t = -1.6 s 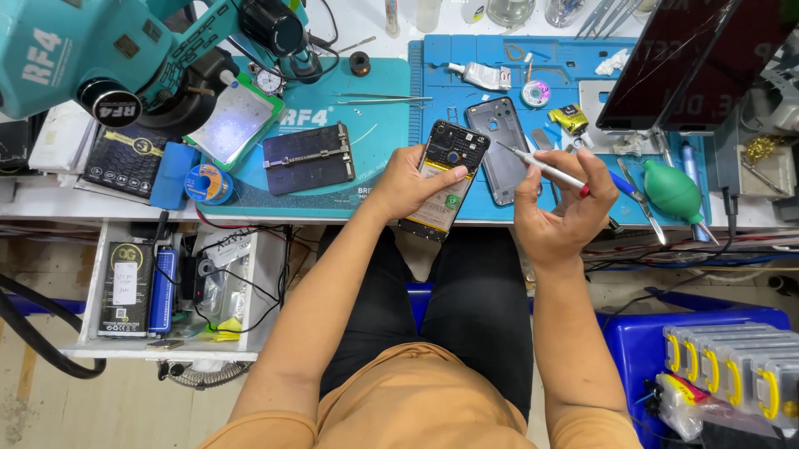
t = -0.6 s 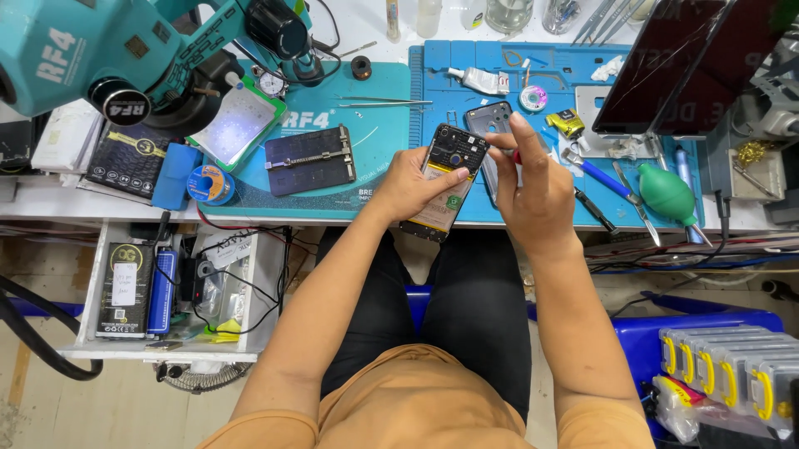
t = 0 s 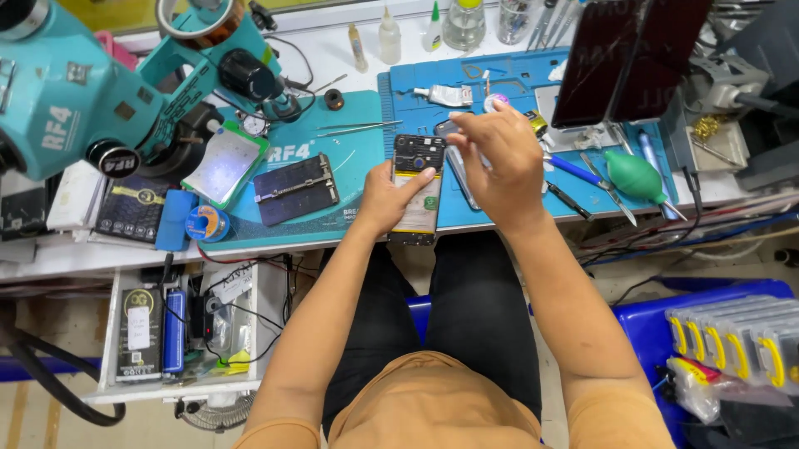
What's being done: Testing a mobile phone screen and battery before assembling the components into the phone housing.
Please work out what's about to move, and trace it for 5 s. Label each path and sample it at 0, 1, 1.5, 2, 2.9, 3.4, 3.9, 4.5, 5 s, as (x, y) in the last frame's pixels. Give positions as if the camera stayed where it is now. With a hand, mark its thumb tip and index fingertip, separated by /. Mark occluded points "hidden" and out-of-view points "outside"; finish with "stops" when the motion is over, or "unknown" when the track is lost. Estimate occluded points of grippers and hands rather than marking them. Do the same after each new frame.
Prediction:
opened smartphone with exposed battery: (416, 190) (384, 188) (376, 187) (380, 186) (409, 191) (409, 192) (408, 192) (404, 188) (392, 182)
silver precision screwdriver with red cap: hidden (422, 124) (454, 143) (454, 145) (485, 140) (477, 142) (476, 144) (486, 146) (458, 193)
left hand: (435, 176)/(423, 178) (396, 165)/(393, 162) (392, 167)/(386, 170) (396, 164)/(390, 168) (433, 184)/(419, 185) (434, 185)/(419, 186) (432, 185)/(418, 188) (428, 179)/(418, 181) (408, 165)/(403, 166)
right hand: (451, 135)/(451, 109) (423, 124)/(429, 89) (456, 137)/(464, 114) (460, 138)/(470, 116) (489, 133)/(509, 108) (479, 136)/(498, 111) (480, 136)/(500, 112) (489, 143)/(507, 121) (459, 193)/(453, 190)

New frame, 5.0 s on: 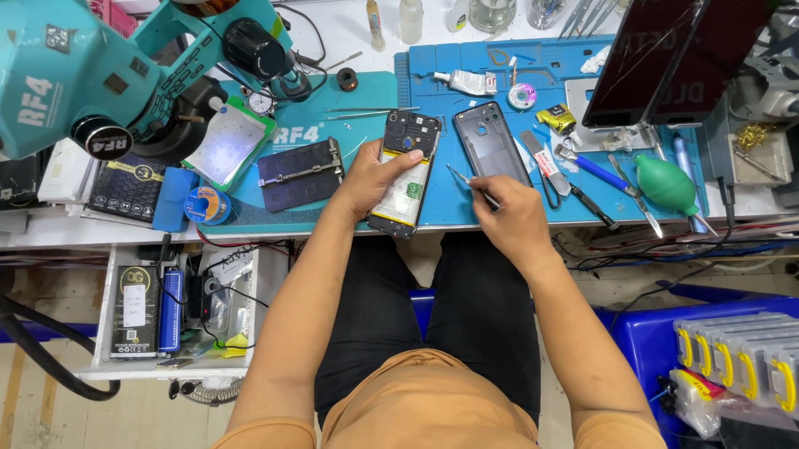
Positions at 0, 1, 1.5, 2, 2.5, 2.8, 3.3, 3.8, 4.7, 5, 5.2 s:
opened smartphone with exposed battery: (404, 173) (391, 170) (428, 156) (465, 212) (384, 117) (375, 113) (369, 113) (370, 113) (385, 123) stops
silver precision screwdriver with red cap: (474, 188) (475, 176) (506, 185) (573, 139) (542, 150) (528, 152) (483, 158) (489, 157) (498, 154) (476, 161) (470, 166)
left hand: (423, 156)/(417, 157) (405, 144)/(401, 142) (432, 131)/(407, 111) (437, 234)/(451, 201) (401, 143)/(373, 124) (392, 141)/(363, 123) (386, 142)/(350, 118) (388, 142)/(351, 119) (401, 144)/(325, 97) (402, 147)/(329, 97) (401, 148)/(334, 96)
right hand: (475, 189)/(469, 185) (475, 185)/(458, 156) (465, 199)/(501, 144) (542, 141)/(568, 102) (540, 154)/(541, 122) (508, 146)/(502, 138) (468, 157)/(518, 120) (479, 156)/(506, 138) (486, 152)/(523, 140) (466, 159)/(500, 148) (460, 164)/(491, 150)

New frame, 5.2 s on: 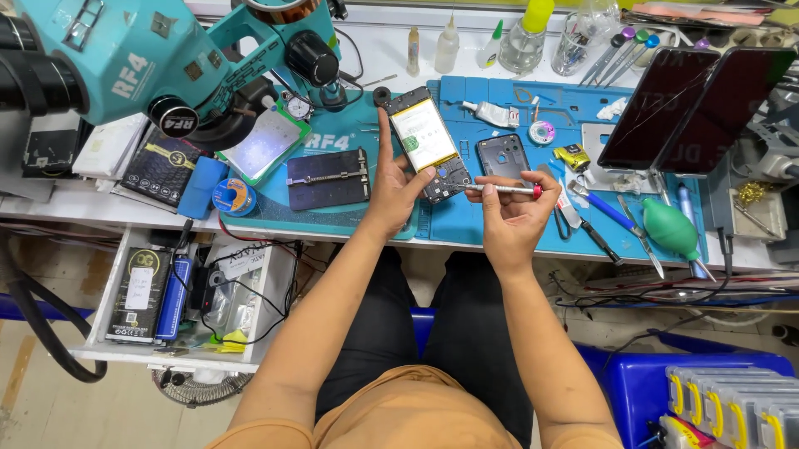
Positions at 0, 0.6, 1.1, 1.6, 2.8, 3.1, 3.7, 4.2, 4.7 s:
silver precision screwdriver with red cap: (499, 188) (496, 191) (476, 207) (478, 219) (482, 204) (479, 203) (443, 248) (459, 246) (496, 207)
right hand: (490, 186)/(522, 176) (485, 190)/(518, 178) (458, 197)/(514, 161) (466, 210)/(452, 199) (469, 195)/(465, 198) (467, 195)/(463, 198) (422, 230)/(433, 223) (439, 234)/(444, 228) (486, 201)/(505, 170)

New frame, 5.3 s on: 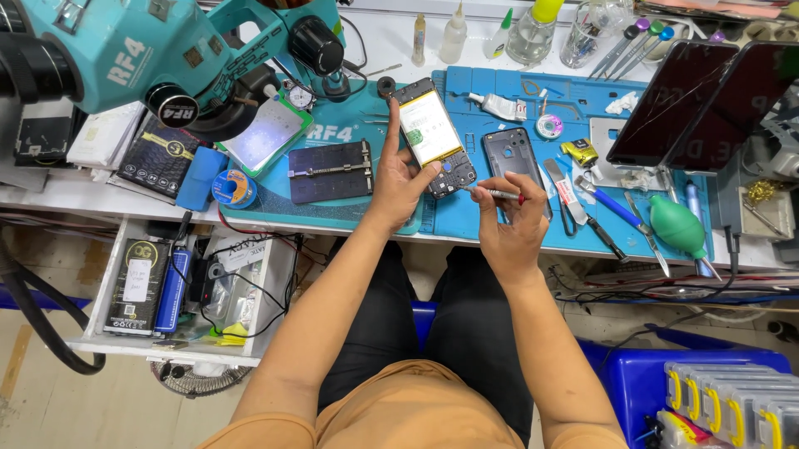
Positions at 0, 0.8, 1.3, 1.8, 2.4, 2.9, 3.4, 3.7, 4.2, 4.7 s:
silver precision screwdriver with red cap: (494, 193) (477, 184) (471, 184) (531, 171) (510, 174) (534, 169) (497, 175) (492, 174) (488, 178) (496, 179)
right hand: (483, 190)/(510, 174) (471, 183)/(482, 154) (472, 178)/(472, 158) (527, 169)/(550, 146) (514, 171)/(531, 152) (535, 169)/(563, 150) (499, 175)/(520, 153) (496, 175)/(519, 154) (492, 178)/(511, 157) (501, 179)/(522, 157)

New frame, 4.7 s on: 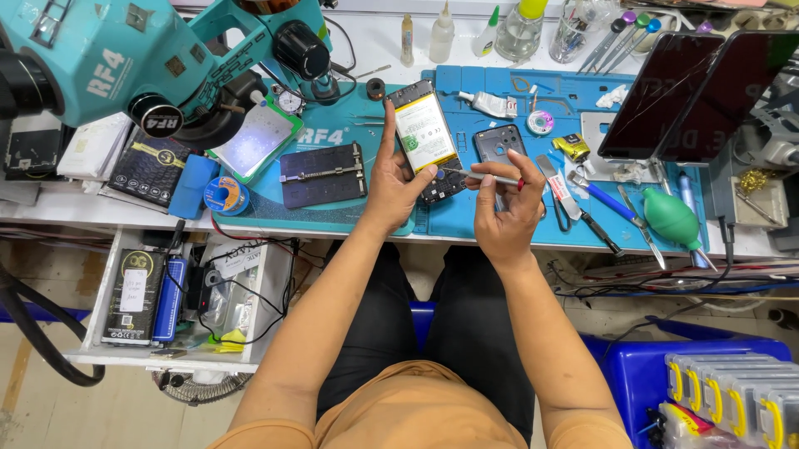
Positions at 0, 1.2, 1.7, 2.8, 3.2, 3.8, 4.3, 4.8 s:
silver precision screwdriver with red cap: (487, 177) (469, 168) (469, 165) (475, 167) (473, 171) (475, 168) (496, 164) (484, 158)
right hand: (491, 177)/(511, 154) (462, 163)/(470, 138) (468, 161)/(473, 138) (477, 166)/(494, 133) (464, 165)/(473, 144) (475, 174)/(497, 138) (496, 168)/(526, 136) (488, 163)/(510, 126)

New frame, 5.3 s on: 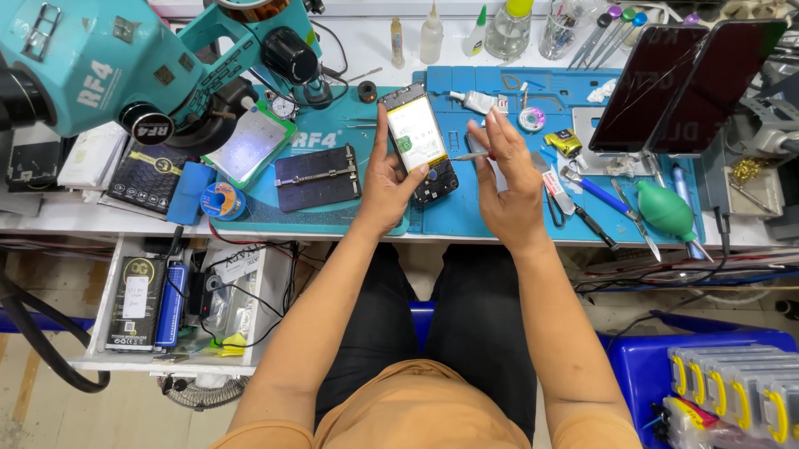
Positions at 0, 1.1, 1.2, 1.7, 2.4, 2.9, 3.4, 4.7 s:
silver precision screwdriver with red cap: (471, 156) (499, 185) (498, 186) (517, 173) (483, 166) (482, 166) (482, 165) (460, 174)
left hand: (428, 162)/(379, 104) (419, 155)/(378, 107) (420, 155)/(383, 107) (432, 164)/(429, 136) (431, 162)/(435, 160) (429, 161)/(435, 161) (429, 162)/(434, 161) (414, 151)/(425, 155)
right hand: (476, 154)/(481, 123) (508, 182)/(525, 152) (507, 182)/(523, 152) (526, 170)/(556, 142) (491, 165)/(518, 138) (490, 166)/(517, 138) (489, 164)/(516, 136) (457, 174)/(484, 143)

